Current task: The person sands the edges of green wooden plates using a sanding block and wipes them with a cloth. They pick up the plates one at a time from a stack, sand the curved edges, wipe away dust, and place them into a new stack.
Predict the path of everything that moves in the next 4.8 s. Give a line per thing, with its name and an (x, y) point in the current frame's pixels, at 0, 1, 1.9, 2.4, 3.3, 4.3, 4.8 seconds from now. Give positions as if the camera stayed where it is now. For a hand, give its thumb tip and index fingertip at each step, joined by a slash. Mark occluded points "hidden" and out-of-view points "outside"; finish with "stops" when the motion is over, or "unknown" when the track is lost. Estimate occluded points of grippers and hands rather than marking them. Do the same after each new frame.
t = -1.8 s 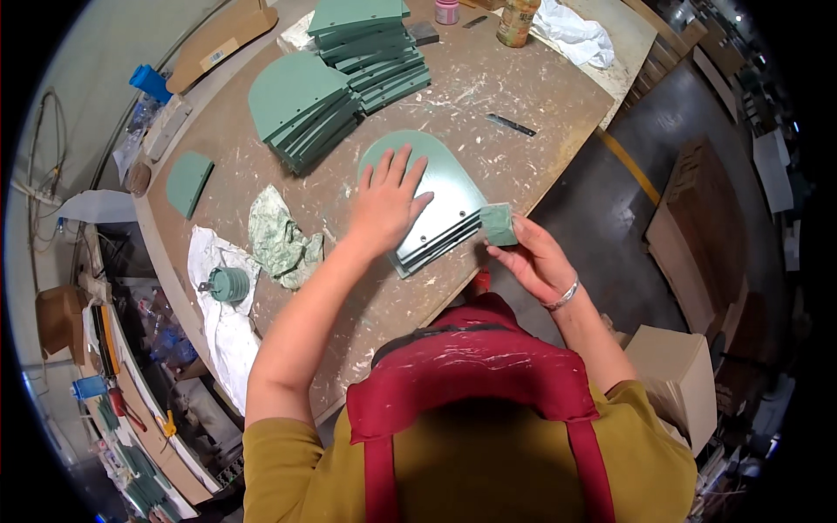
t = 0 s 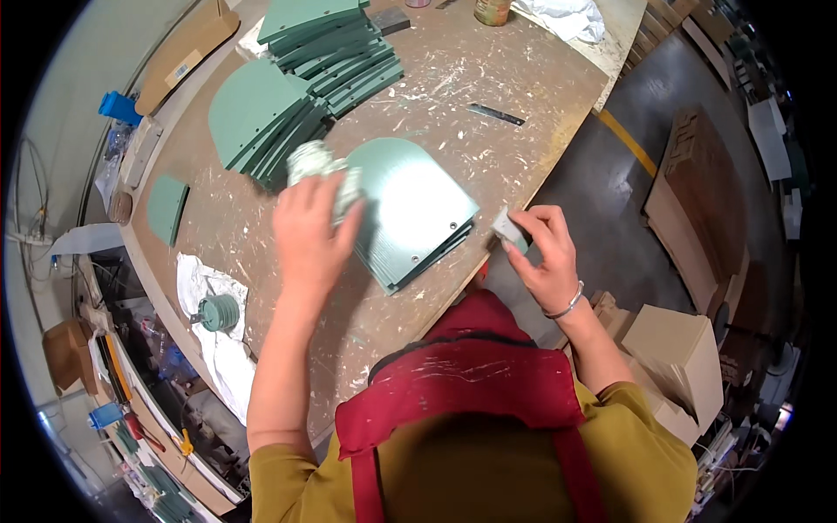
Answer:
small green sanding block: (510, 231) (432, 153) (385, 246) (387, 250) (370, 262) (369, 257) (459, 178)
green-stained crumpled cloth: (324, 177) (413, 203) (324, 159) (326, 157) (401, 107) (481, 168) (364, 131)
left hand: (355, 204)/(338, 176) (437, 272)/(451, 243) (358, 151)/(353, 148) (346, 157)/(341, 152) (389, 108)/(374, 111) (488, 199)/(474, 184) (343, 125)/(342, 128)
right hand: (508, 245)/(514, 215) (438, 154)/(432, 139) (395, 253)/(379, 237) (397, 253)/(382, 237) (371, 276)/(360, 250) (367, 272)/(356, 240) (466, 186)/(447, 169)

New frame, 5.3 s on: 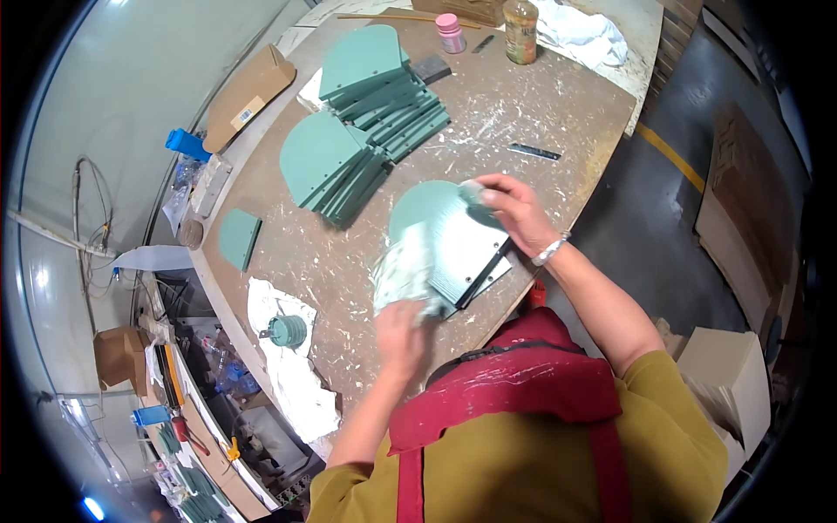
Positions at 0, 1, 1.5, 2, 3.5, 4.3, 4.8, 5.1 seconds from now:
small green sanding block: (476, 196) (545, 194) (523, 212) (521, 221) (470, 172) (422, 297) (394, 257) (408, 277)
green-stained crumpled cloth: (405, 272) (388, 315) stops
green arched wooden plate: (446, 239) (399, 269) (372, 310) (346, 267) (316, 162) stops
left hand: (421, 321)/(421, 305) (358, 256)/(365, 246) (323, 262)/(337, 255) (290, 225)/(304, 213) (514, 258)/(495, 220) (512, 244)/(479, 212) stops
right hand: (483, 195)/(471, 184) (559, 191)/(544, 180) (536, 210)/(523, 197) (532, 219)/(520, 208) (481, 168)/(464, 160) (434, 287)/(427, 298) (403, 252)/(396, 260) (416, 268)/(411, 276)

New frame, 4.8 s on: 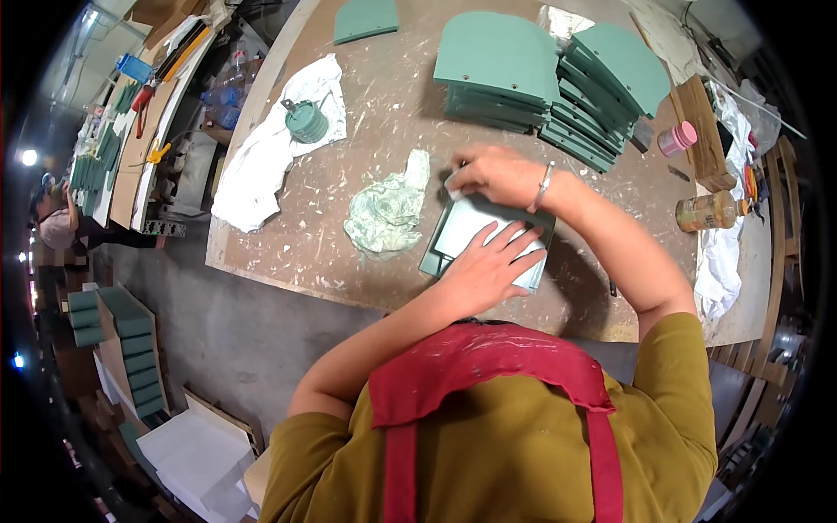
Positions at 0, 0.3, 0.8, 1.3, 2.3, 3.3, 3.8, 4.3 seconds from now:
small green sanding block: (454, 187) (442, 212) (474, 161) (512, 151) (568, 194) (546, 300) (467, 282) (413, 266)
left hand: (523, 294)/(541, 252) (522, 294)/(541, 251) (522, 293)/(540, 251) (519, 294)/(538, 252) (513, 250)/(526, 199) (508, 240)/(536, 215) (510, 238)/(539, 211) (505, 233)/(537, 209)
right hand: (464, 193)/(451, 190) (456, 215)/(444, 214) (483, 163)/(478, 155) (518, 154)/(514, 143) (569, 202)/(573, 186) (536, 308)/(555, 293) (456, 291)/(476, 276) (402, 275)/(418, 257)

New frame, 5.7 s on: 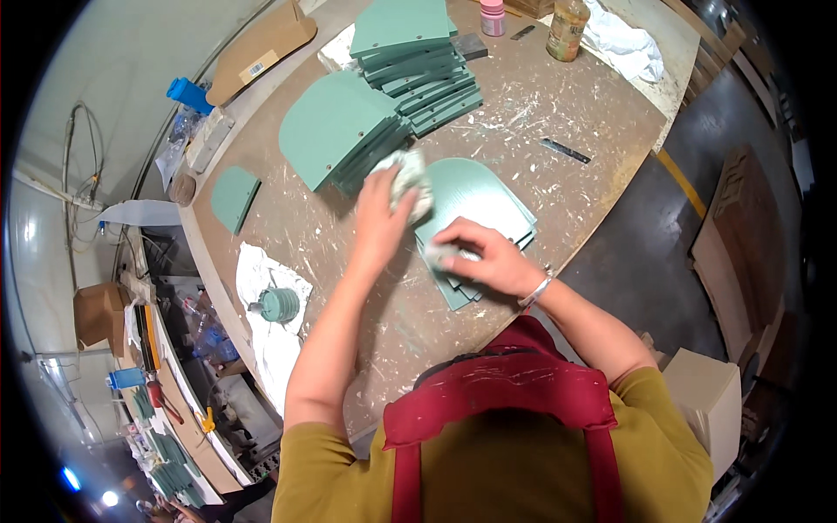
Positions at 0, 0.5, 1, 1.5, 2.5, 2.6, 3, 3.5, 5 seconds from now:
small green sanding block: (445, 258) (437, 265) (433, 268) (430, 276) (546, 205) (545, 204) (565, 180) (474, 173) (415, 197)
green-stained crumpled cloth: (405, 180) (444, 141) (479, 162) (516, 202) (376, 267) (377, 284) stops
green arched wooden plate: (472, 216) (472, 216) (472, 216) (472, 216) (472, 216) (472, 216) (456, 215) (443, 222) (445, 245)
left hand: (412, 193)/(397, 167) (446, 141)/(436, 139) (482, 160)/(476, 158) (529, 239)/(528, 218) (449, 276)/(422, 235) (507, 262)/(489, 206) (473, 256)/(456, 212) (422, 240)/(408, 223) (440, 230)/(428, 240)
right hand: (446, 263)/(436, 245) (439, 276)/(426, 258) (435, 281)/(424, 260) (430, 286)/(420, 262) (556, 203)/(545, 190) (554, 200)/(543, 189) (575, 177)/(562, 167) (483, 190)/(469, 159) (415, 201)/(406, 189)

